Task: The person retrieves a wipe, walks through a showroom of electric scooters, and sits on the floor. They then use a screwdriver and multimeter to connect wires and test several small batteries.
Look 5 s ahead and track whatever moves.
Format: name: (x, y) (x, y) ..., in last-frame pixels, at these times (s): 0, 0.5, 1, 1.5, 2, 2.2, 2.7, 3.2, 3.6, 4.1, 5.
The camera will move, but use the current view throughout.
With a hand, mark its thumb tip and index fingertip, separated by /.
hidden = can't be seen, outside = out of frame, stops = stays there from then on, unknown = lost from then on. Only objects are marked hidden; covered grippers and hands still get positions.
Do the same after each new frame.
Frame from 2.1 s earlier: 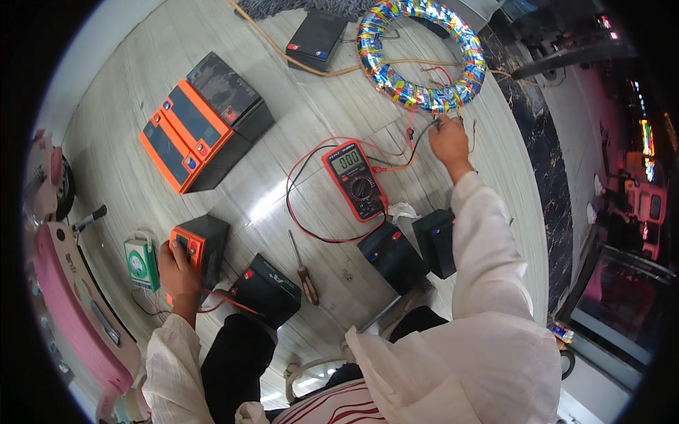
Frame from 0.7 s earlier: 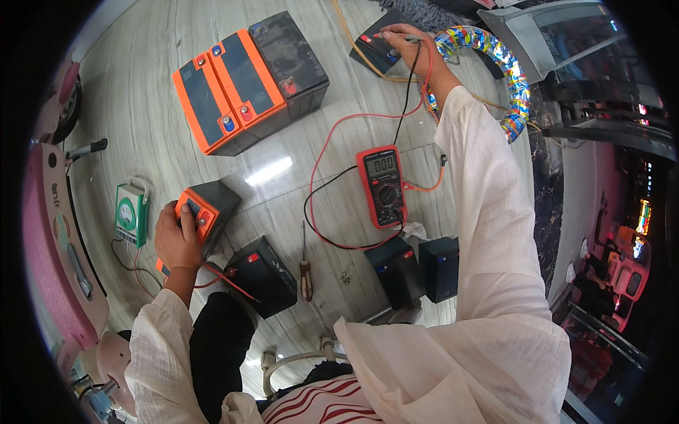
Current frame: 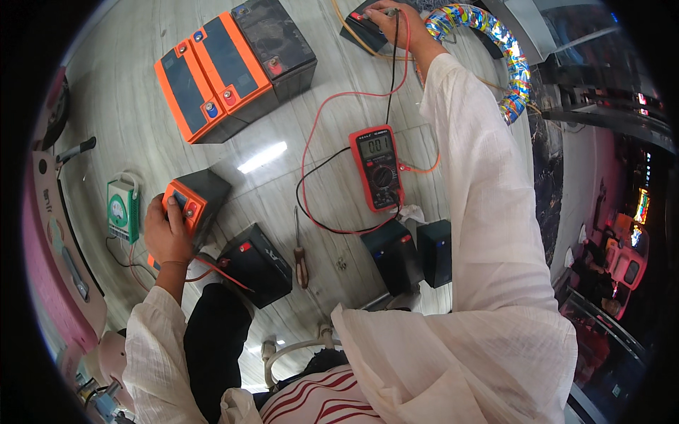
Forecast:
multimeter test probes with leads: (386, 13) (381, 15) (382, 15) (383, 14) (385, 14) (379, 14) (382, 14) (402, 67) (412, 151) (414, 161) (414, 161)
short red battery jumper wire: (219, 270) (219, 270) (219, 270) (219, 270) (219, 270) (219, 270) (219, 270) (219, 270) (219, 270) (219, 270) (199, 239)
small terminal screw: (342, 264) (342, 264) (342, 264) (342, 264) (342, 264) (342, 264) (342, 264) (342, 264) (342, 264) (344, 259) (347, 250)
left hand: (169, 200)/(163, 198) (169, 200)/(161, 198) (170, 200)/(162, 198) (170, 200)/(163, 199) (170, 199)/(163, 198) (170, 200)/(163, 199) (170, 199)/(162, 199) (169, 200)/(164, 199) (175, 193)/(166, 190) (177, 183)/(169, 182) (240, 266)/(242, 260)
right hand: (367, 26)/(366, 21) (367, 23)/(366, 25) (365, 25)/(366, 25) (366, 25)/(366, 25) (364, 26)/(365, 26) (363, 25)/(364, 27) (363, 26)/(362, 27) (395, 63)/(393, 52) (419, 164)/(413, 148) (326, 273)/(328, 263) (344, 251)/(352, 248)

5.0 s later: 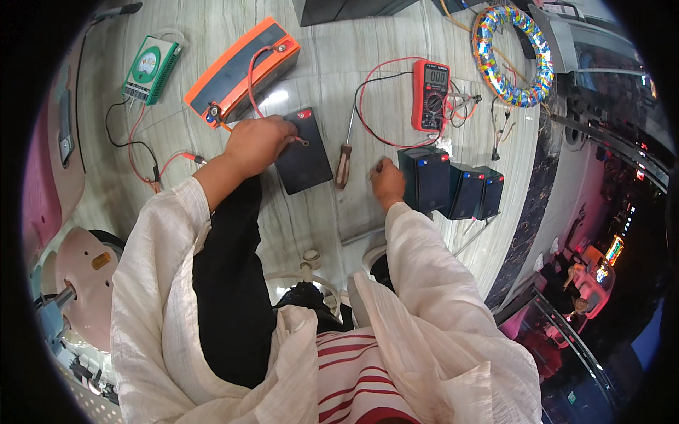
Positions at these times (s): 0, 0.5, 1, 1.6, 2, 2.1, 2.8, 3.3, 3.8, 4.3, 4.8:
brown-handled screwdriver: (346, 154) (346, 154) hidden hidden hidden hidden (352, 146) (344, 152) (329, 153) (326, 151) (310, 148)
short red battery jumper wire: (253, 98) (245, 90) (249, 90) (249, 87) (247, 88) (254, 87) (258, 84) (264, 80) stops
small terminal screw: (378, 167) (346, 127) (309, 119) (307, 118) (298, 122) (299, 121) hidden hidden hidden hidden hidden
left hand: (288, 139)/(290, 134) (297, 116)/(294, 111) (298, 119)/(295, 115) (295, 119)/(296, 114) (292, 126)/(293, 121) (292, 124)/(293, 120) (296, 119)/(293, 118) stops
right hand: (372, 170)/(380, 169) (347, 129)/(348, 126) (314, 122)/(314, 118) (310, 121)/(313, 118) (302, 125)/(305, 123) (302, 124)/(305, 122) (348, 184)/(346, 168) (370, 186)/(378, 155) (358, 186)/(363, 153) (350, 185)/(351, 151) (337, 190)/(323, 147)

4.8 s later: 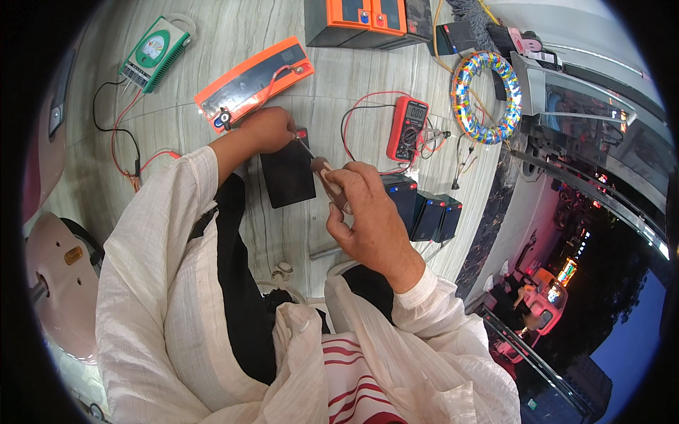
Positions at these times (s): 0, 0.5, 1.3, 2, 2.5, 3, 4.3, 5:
brown-handled screwdriver: (326, 173) (325, 170) (315, 155) (313, 152) (316, 145) (308, 150) (315, 143) (316, 147)
right hand: (337, 210)/(334, 173) (339, 205)/(335, 168) (309, 169)/(328, 147) (309, 164)/(334, 148) (313, 155)/(332, 136) (315, 162)/(328, 141) (325, 157)/(338, 137) (324, 163)/(337, 141)

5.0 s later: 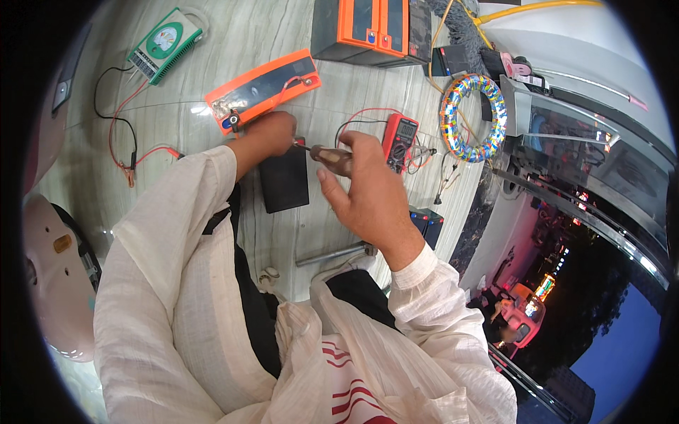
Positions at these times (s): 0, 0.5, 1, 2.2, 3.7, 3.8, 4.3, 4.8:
multimeter test probes with leads: (423, 154) (423, 154) (423, 154) (423, 154) (416, 150) (438, 164) (362, 235) (409, 152)
brown-handled screwdriver: (326, 157) (323, 158) (323, 156) (333, 174) (318, 184) stops
short red battery jumper wire: (280, 98) (280, 98) (280, 98) (273, 99) (271, 110) stops
left hand: (286, 140)/(284, 136) (288, 141)/(286, 136) (288, 141)/(285, 136) (287, 140)/(285, 136) (283, 152)/(286, 148) (292, 156)/(295, 151) (321, 187)/(316, 187) (280, 171)/(282, 173)
right hand: (327, 172)/(341, 153) (327, 175)/(345, 158) (323, 173)/(339, 158) (328, 187)/(348, 171) (409, 148)/(409, 155) (419, 156)/(420, 161) (342, 212)/(343, 210) (390, 151)/(403, 158)

